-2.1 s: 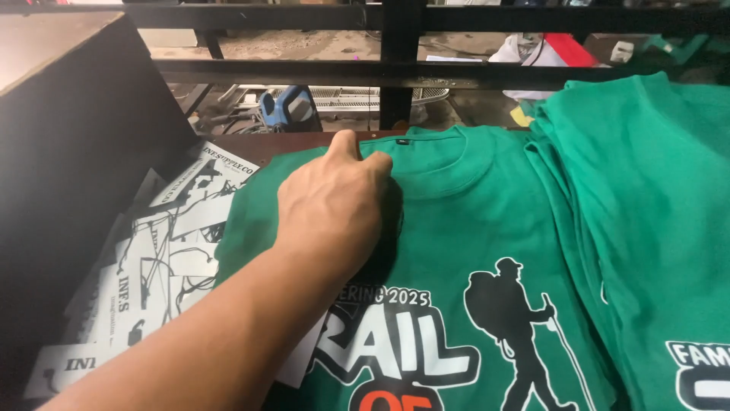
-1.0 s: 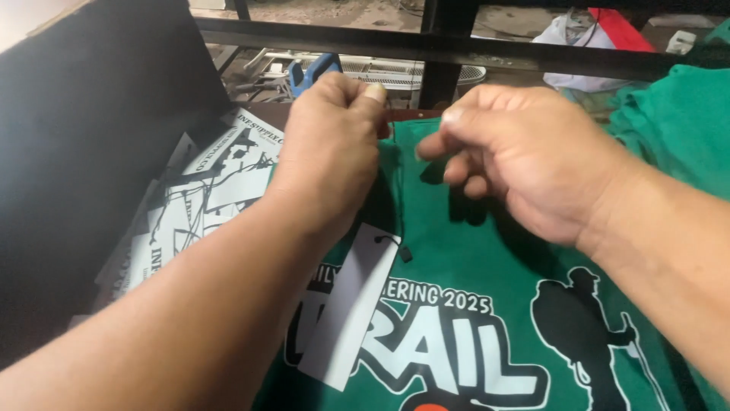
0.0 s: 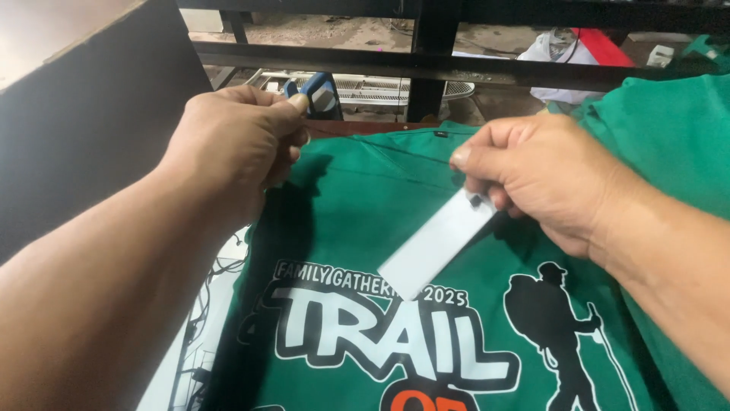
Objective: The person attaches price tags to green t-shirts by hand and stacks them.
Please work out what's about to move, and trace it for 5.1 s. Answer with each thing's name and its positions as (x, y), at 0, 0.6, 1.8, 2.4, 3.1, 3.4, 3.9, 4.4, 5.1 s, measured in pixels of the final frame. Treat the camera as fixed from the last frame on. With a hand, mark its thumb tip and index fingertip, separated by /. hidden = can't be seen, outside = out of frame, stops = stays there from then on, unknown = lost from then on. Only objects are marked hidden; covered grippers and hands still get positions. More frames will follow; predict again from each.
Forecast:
white hang tag with black string: (437, 243) (433, 247) (459, 222) (296, 267) hidden hidden hidden hidden hidden
left hand: (307, 99)/(287, 111) (312, 95)/(303, 111) (488, 228)/(429, 211) (456, 160)/(440, 143) (456, 169)/(450, 196) (459, 188)/(441, 209) (458, 182)/(457, 207) (474, 175)/(451, 195) (416, 130)/(423, 134)
right hand: (458, 163)/(459, 173) (454, 169)/(448, 153) (536, 182)/(547, 188) (500, 151)/(503, 153) (470, 158)/(460, 134) (453, 191)/(454, 187) (456, 183)/(463, 188) (452, 173)/(461, 194) (450, 144)/(444, 131)

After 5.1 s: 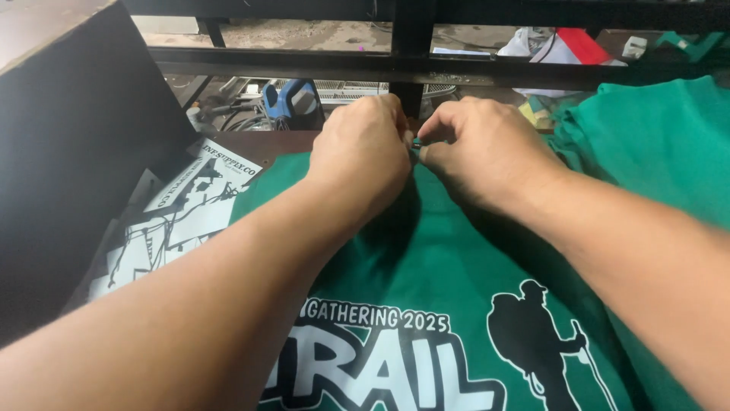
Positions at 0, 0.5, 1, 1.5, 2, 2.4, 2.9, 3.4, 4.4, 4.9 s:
white hang tag with black string: hidden hidden (313, 316) (306, 319) (309, 316) (308, 320) (305, 324) (306, 325) (306, 333) (306, 326)
left hand: (392, 140)/(400, 144) (382, 149)/(379, 144) (386, 141)/(384, 147) (380, 144)/(378, 136) (384, 137)/(384, 143) (384, 129)/(388, 139) (393, 130)/(388, 139) (379, 135)/(388, 138) (410, 129)/(404, 143) (387, 119)/(379, 127)
right hand: (428, 153)/(422, 139) (424, 152)/(416, 144) (424, 148)/(413, 147) (422, 143)/(417, 147) (430, 150)/(422, 156) (428, 142)/(425, 149) (426, 141)/(425, 153) (428, 137)/(423, 143) (430, 131)/(422, 137) (431, 142)/(425, 132)

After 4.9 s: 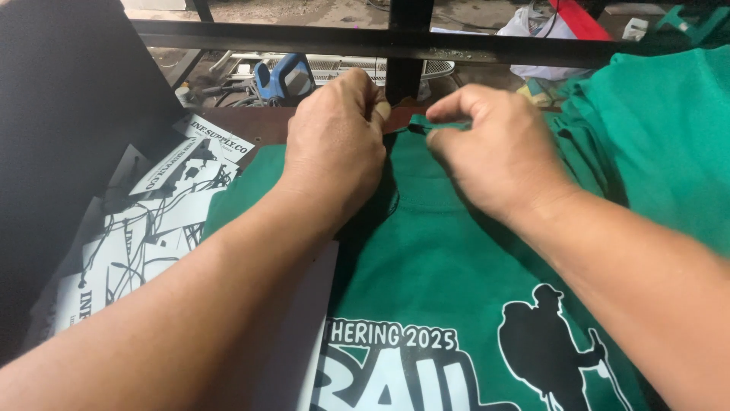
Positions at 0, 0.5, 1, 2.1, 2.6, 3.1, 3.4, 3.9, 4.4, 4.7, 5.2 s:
left hand: (384, 104)/(376, 112) (393, 110)/(387, 126) (394, 106)/(389, 120) (394, 114)/(389, 126) (391, 114)/(382, 131) (390, 116)/(381, 132) (392, 116)/(383, 132) (393, 118)/(386, 131) (392, 118)/(386, 130) (398, 120)/(389, 132) (399, 123)/(392, 135)
right hand: (433, 130)/(427, 118) (423, 131)/(427, 142) stops

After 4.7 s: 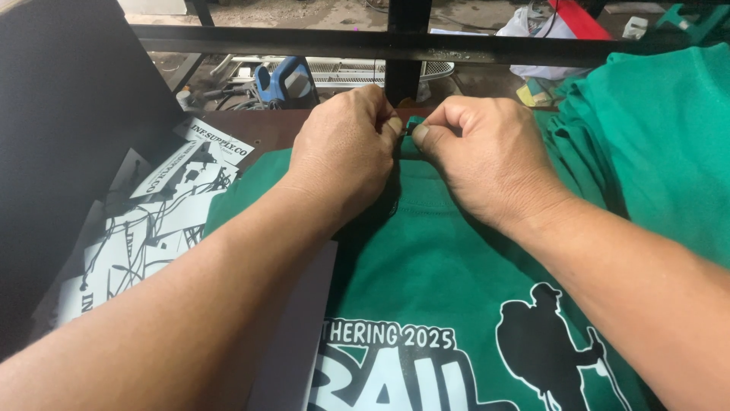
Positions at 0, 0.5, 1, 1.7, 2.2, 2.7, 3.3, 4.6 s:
right hand: (420, 130)/(422, 143) (430, 144)/(420, 139) (428, 136)/(426, 146) stops

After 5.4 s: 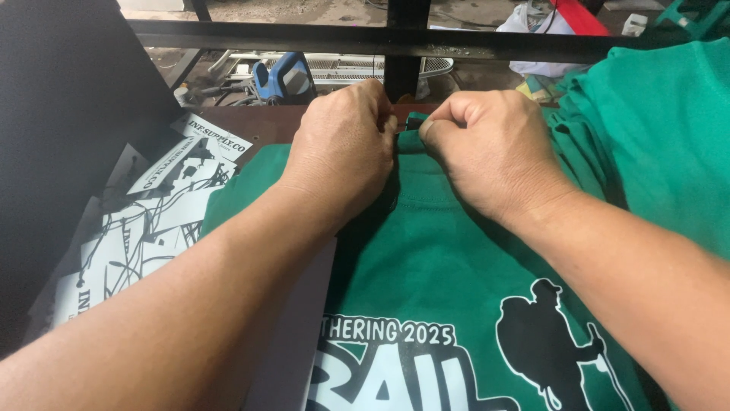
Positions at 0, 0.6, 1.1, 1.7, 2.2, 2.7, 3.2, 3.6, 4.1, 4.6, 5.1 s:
right hand: (429, 127)/(426, 141) (429, 127)/(426, 141) (426, 127)/(425, 140) (426, 127)/(425, 141) (425, 127)/(424, 140) (424, 125)/(424, 140) (430, 121)/(426, 136) (423, 118)/(418, 124) (422, 127)/(424, 133) stops

